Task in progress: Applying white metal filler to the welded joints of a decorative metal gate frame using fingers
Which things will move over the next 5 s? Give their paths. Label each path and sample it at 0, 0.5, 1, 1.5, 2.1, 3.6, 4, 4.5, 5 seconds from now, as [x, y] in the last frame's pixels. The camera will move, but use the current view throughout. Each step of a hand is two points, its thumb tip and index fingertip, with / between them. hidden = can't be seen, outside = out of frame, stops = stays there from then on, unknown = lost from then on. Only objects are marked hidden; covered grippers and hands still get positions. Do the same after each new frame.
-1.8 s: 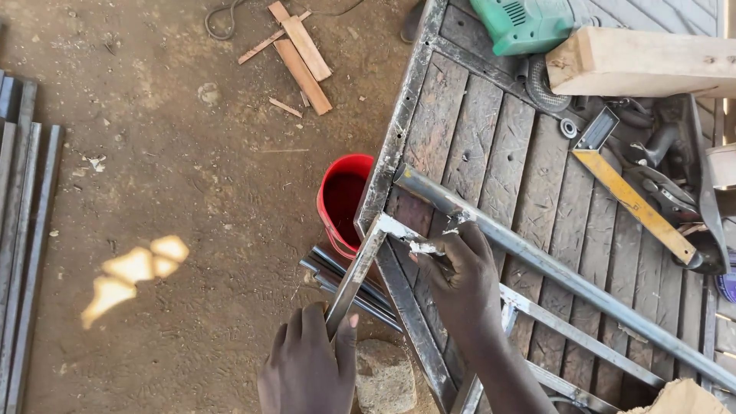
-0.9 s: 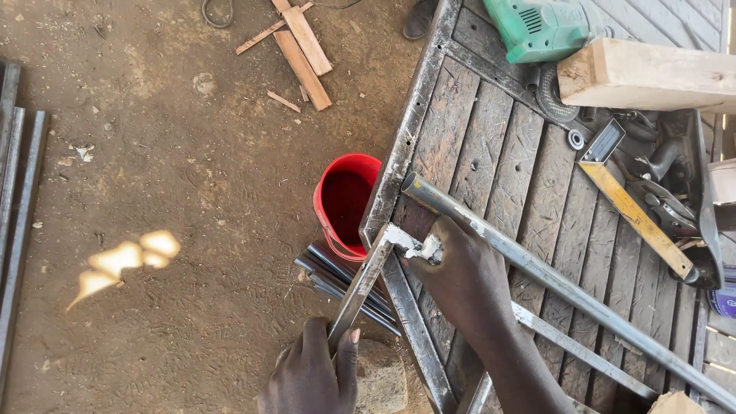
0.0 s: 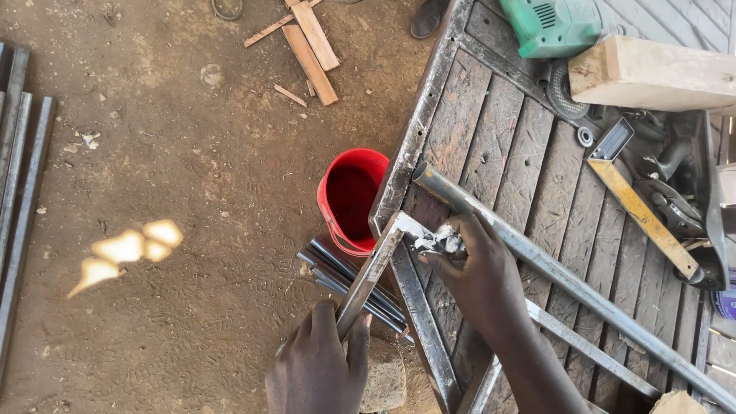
left hand: [368, 316]/[339, 320] [420, 257]/[391, 192] [406, 247]/[403, 206] [405, 247]/[396, 209] [411, 249]/[395, 211] [415, 254]/[394, 212] [411, 248]/[397, 201] [405, 268]/[393, 196] [418, 254]/[398, 198]
right hand: [422, 260]/[446, 230] [462, 243]/[467, 235] [467, 243]/[468, 241] [422, 231]/[435, 229] [445, 222]/[447, 217] [461, 259]/[456, 248] stops

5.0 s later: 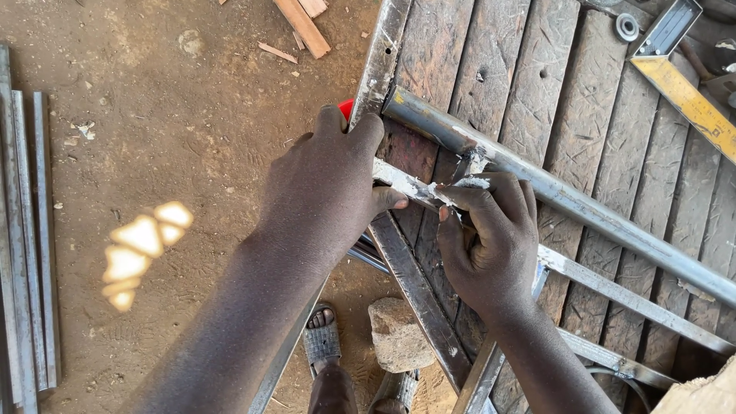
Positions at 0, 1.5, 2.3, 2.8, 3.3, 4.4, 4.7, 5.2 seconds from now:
left hand: [402, 208]/[368, 141] [407, 203]/[360, 155] [417, 192]/[357, 125] [403, 166]/[362, 132] [404, 192]/[365, 129] [388, 195]/[392, 157] [385, 203]/[397, 160] [389, 196]/[400, 161]

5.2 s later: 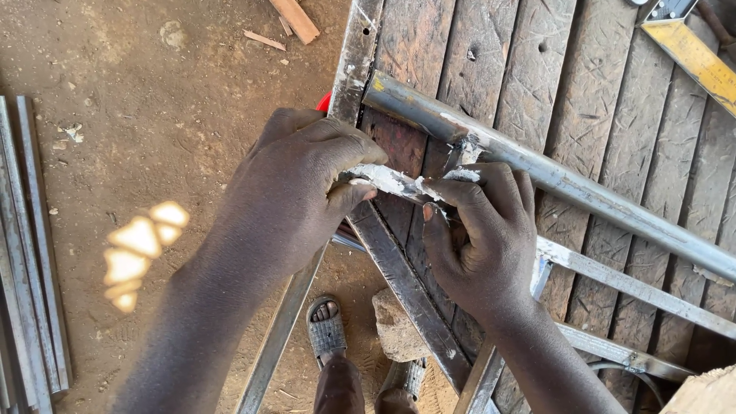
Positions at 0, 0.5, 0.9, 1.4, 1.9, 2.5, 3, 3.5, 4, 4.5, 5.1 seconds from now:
left hand: [372, 197]/[382, 159] [382, 188]/[381, 162] [378, 168]/[371, 158] [391, 199]/[359, 139] [325, 170]/[326, 154] [320, 164]/[319, 162] [330, 168]/[314, 173] [305, 169]/[312, 170] [297, 174]/[311, 191] [362, 174]/[317, 128] [434, 213]/[313, 113]
right hand: [433, 204]/[429, 187] [432, 205]/[429, 189] [431, 203]/[429, 189] [429, 204]/[428, 186] [415, 216]/[399, 177] [408, 215]/[408, 179] [420, 235]/[436, 207] [368, 247]/[409, 180] [320, 228]/[295, 158] [467, 197]/[458, 166] [462, 181]/[463, 150]

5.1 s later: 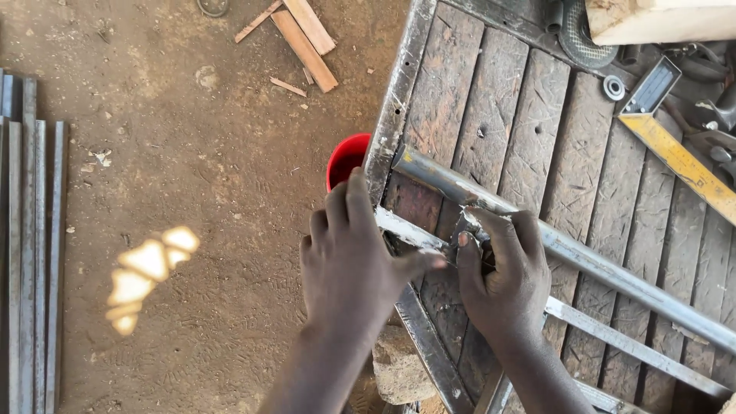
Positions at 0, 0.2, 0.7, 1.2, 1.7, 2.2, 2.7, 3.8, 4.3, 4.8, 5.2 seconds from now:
left hand: [447, 264]/[350, 174] [455, 288]/[420, 266] [455, 280]/[392, 244] [465, 266]/[394, 235] [462, 264]/[390, 237] [435, 287]/[387, 239] [430, 300]/[407, 244] [372, 258]/[374, 260] [541, 404]/[506, 410] outside outside
right hand: [471, 238]/[473, 213] [468, 237]/[470, 214] [466, 239]/[467, 218] [466, 236]/[469, 218] [464, 235]/[467, 218] [468, 238]/[466, 214] [465, 237]/[469, 215] [465, 238]/[475, 221] outside outside outside

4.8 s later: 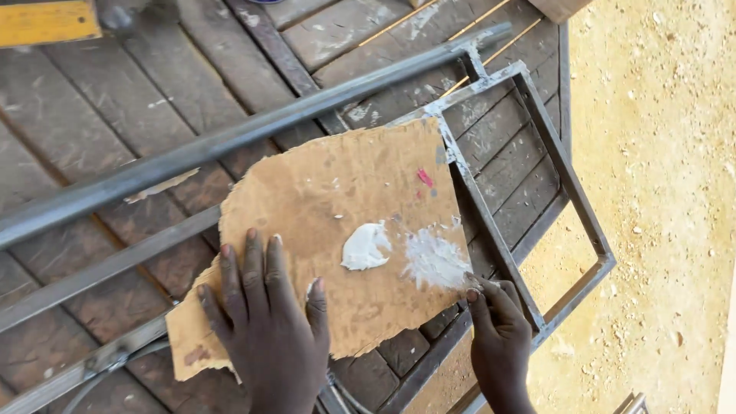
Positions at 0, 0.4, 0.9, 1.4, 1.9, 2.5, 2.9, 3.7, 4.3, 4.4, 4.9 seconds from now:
left hand: [317, 282]/[275, 243] [335, 267]/[292, 233] [325, 267]/[294, 229] outside/[1, 403] outside outside outside outside outside outside outside
right hand: [472, 293]/[464, 281] [460, 280]/[450, 263] [461, 283]/[444, 281] [197, 365]/[224, 391] outside outside outside outside outside outside outside

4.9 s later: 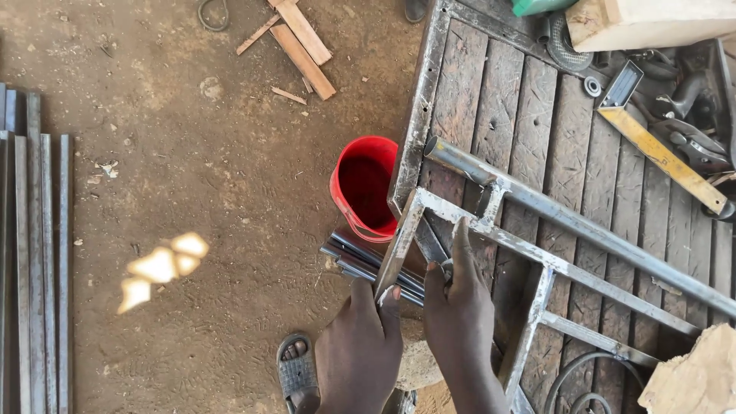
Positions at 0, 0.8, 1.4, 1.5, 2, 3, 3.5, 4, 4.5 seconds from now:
left hand: [395, 293]/[375, 310] [393, 294]/[374, 308] [395, 289]/[377, 286] [394, 288]/[377, 289] [454, 210]/[400, 182] [450, 198]/[389, 179] [452, 185]/[393, 175] [455, 188]/[390, 174] [441, 177]/[387, 172]
right hand: [434, 264]/[466, 214] [417, 260]/[454, 204] [450, 260]/[454, 202] [459, 255]/[459, 195] [553, 226]/[566, 198] [552, 224]/[546, 211] [553, 225]/[540, 218] stops

